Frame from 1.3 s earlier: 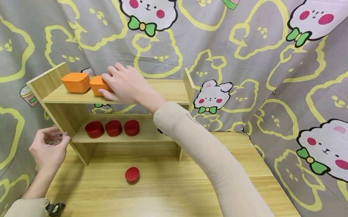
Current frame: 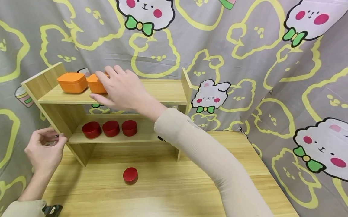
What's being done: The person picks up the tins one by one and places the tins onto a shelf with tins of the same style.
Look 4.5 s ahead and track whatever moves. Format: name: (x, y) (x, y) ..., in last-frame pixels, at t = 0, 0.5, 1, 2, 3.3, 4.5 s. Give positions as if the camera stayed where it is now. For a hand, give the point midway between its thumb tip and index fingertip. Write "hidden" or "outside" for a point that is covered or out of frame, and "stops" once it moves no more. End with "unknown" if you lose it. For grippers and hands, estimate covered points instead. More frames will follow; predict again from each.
right hand: (93, 85) (93, 99) (103, 126) (117, 172) (128, 178) (132, 182)

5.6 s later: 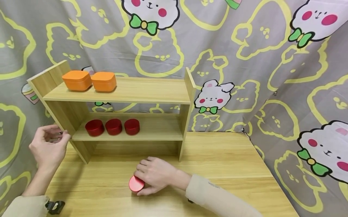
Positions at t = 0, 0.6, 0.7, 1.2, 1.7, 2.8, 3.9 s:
red round tin: (136, 184) (138, 177) (137, 174) (139, 161) (141, 149) (148, 134) (149, 128)
right hand: (136, 186) (138, 178) (137, 175) (139, 162) (141, 151) (148, 136) (147, 128)

